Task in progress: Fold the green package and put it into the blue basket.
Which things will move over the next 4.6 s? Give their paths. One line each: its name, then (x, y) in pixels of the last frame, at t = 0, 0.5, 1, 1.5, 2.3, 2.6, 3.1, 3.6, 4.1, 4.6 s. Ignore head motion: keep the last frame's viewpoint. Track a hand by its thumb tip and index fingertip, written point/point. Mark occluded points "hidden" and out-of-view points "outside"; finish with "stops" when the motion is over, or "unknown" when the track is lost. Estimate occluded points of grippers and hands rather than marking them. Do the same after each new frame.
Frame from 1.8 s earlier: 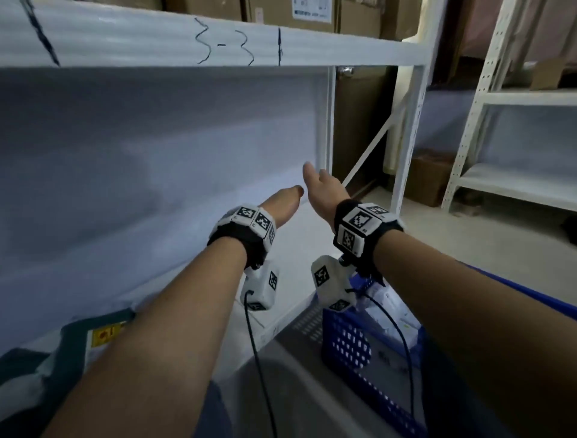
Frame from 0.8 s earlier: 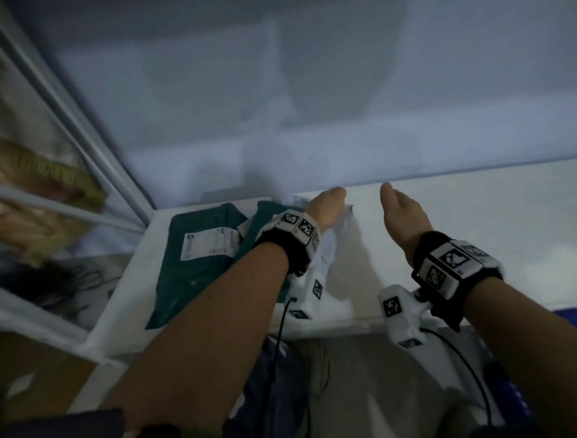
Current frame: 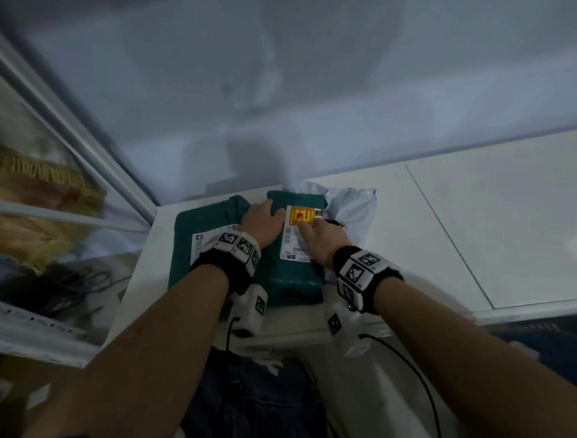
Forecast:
green package with yellow fragile stickers: (294, 247) (320, 235) (501, 180) (488, 218) (499, 238) (496, 250) (501, 260) (495, 253) (492, 257) (497, 258)
left hand: (284, 207)/(271, 205) (306, 195)/(300, 210) (400, 122)/(404, 160) (427, 203)/(416, 202) (442, 279)/(434, 210) (432, 289)/(443, 222) (471, 251)/(454, 212) (451, 236)/(440, 221) (416, 233)/(405, 214) (419, 229)/(410, 213)
right hand: (300, 220)/(307, 231) (323, 207)/(326, 215) (430, 176)/(435, 165) (467, 192)/(459, 208) (473, 234)/(481, 246) (509, 236)/(534, 250) (483, 234)/(503, 229) (445, 242)/(448, 215) (474, 231)/(486, 218) (491, 238)/(506, 223)

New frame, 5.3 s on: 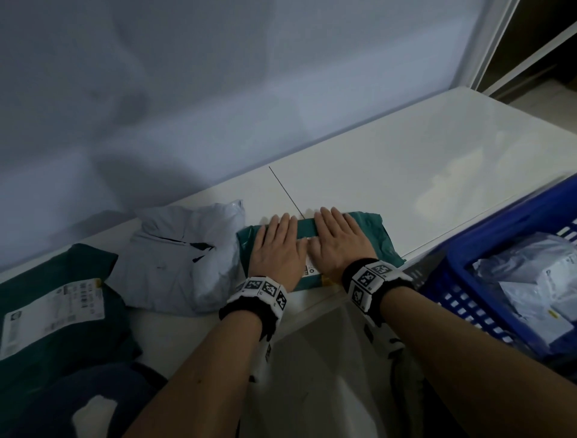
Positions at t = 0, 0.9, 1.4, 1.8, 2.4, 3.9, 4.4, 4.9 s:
green package with yellow fragile stickers: (316, 248) (314, 253) (311, 254) (310, 253) (306, 240) (307, 237) (306, 240) (305, 246)
left hand: (302, 236)/(291, 213) (265, 237)/(249, 220) (263, 237)/(251, 222) (264, 235)/(249, 223) (253, 222)/(247, 210) (269, 221)/(264, 215) (264, 211)/(270, 214) (255, 216)/(264, 224)
right hand: (313, 236)/(318, 211) (343, 225)/(345, 217) (347, 222)/(356, 206) (350, 223)/(353, 208) (348, 209)/(351, 198) (344, 184)/(342, 201) (349, 195)/(350, 201) (343, 207)/(341, 215)

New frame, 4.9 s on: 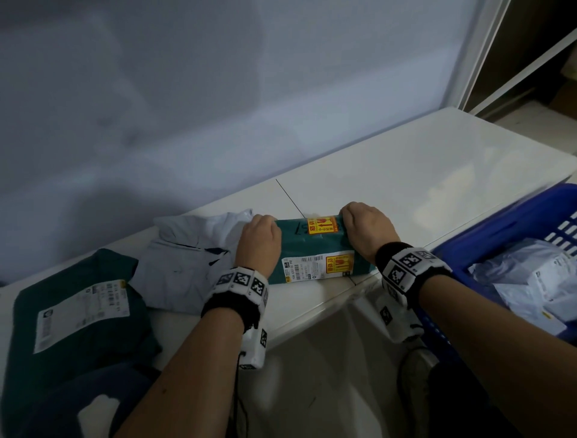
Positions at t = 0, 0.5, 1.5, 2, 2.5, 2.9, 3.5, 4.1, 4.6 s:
left hand: (268, 221)/(275, 229) (302, 229)/(293, 242) (299, 230)/(297, 237) (299, 227)/(294, 243) (291, 218)/(294, 225) (262, 216)/(276, 209) (270, 229)/(281, 234) (262, 232)/(269, 233) (285, 245)/(273, 241)
right hand: (347, 213)/(345, 220) (330, 227)/(340, 239) (307, 234)/(317, 242) (350, 220)/(351, 233) (358, 217)/(351, 227) (359, 217)/(350, 225) (360, 220)/(350, 223) (362, 214)/(352, 222) (355, 222)/(358, 223)

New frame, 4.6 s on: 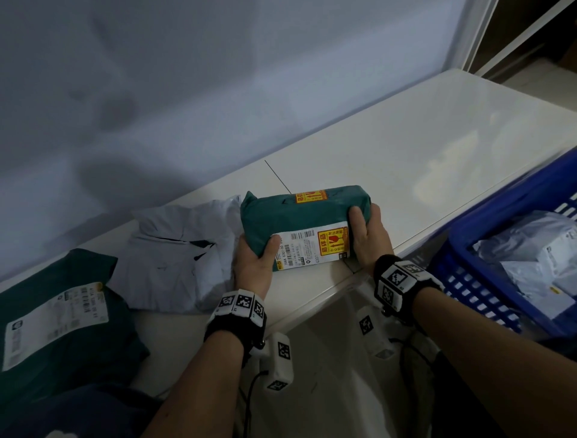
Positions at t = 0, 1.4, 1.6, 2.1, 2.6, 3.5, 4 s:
left hand: (276, 234)/(263, 229) (262, 202)/(268, 226) (267, 201)/(266, 232) (268, 200)/(265, 221) (270, 202)/(268, 221) (272, 200)/(270, 216) (280, 199)/(271, 211)
right hand: (352, 205)/(355, 205) (337, 178)/(344, 199) (337, 181)/(350, 203) (305, 191)/(313, 201) (297, 192)/(304, 179) (333, 170)/(334, 183) (300, 221)/(300, 185)

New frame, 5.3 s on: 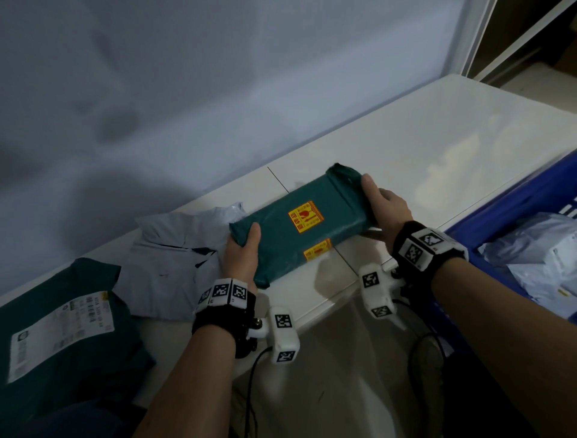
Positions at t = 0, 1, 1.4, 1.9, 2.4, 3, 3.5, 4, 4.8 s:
green package with yellow fragile stickers: (304, 226) (297, 240) (296, 242) (295, 241) (298, 242) stops
left hand: (257, 220)/(255, 223) (265, 228)/(260, 233) (271, 227)/(250, 233) (290, 234)/(269, 217) (299, 236)/(286, 216) (301, 233)/(299, 211) (301, 234)/(298, 212) (300, 234)/(299, 212) (298, 228)/(290, 209)
right hand: (362, 174)/(365, 193) (354, 218)/(340, 197) (322, 230)/(337, 202) (313, 223)/(329, 192) (311, 218)/(319, 193) (306, 215)/(315, 193) (307, 214)/(313, 193) (305, 215)/(307, 194) (303, 219)/(309, 195)

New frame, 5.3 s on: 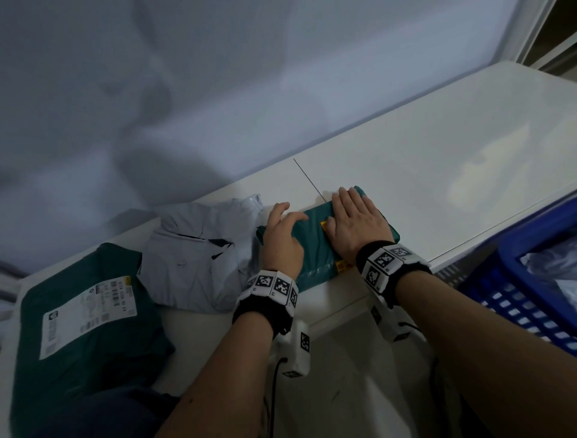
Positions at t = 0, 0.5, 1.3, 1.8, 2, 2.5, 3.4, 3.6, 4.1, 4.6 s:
green package with yellow fragile stickers: (323, 240) (317, 241) (317, 243) (321, 241) (321, 240) (320, 216) (352, 190) (356, 189) (444, 172) outside
left hand: (281, 240)/(301, 219) (278, 242)/(249, 213) (270, 242)/(265, 234) (286, 237)/(284, 256) (287, 240)/(287, 247) (293, 239)/(282, 210) (302, 195)/(313, 185) (304, 190)/(309, 181) (382, 162)/(377, 142) (550, 188)/(547, 192)
right hand: (329, 216)/(336, 191) (334, 207)/(336, 197) (366, 208)/(376, 193) (364, 209)/(380, 215) (367, 208)/(381, 205) (381, 196)/(383, 181) (424, 168)/(420, 171) (426, 174)/(416, 181) (520, 157)/(500, 180) outside

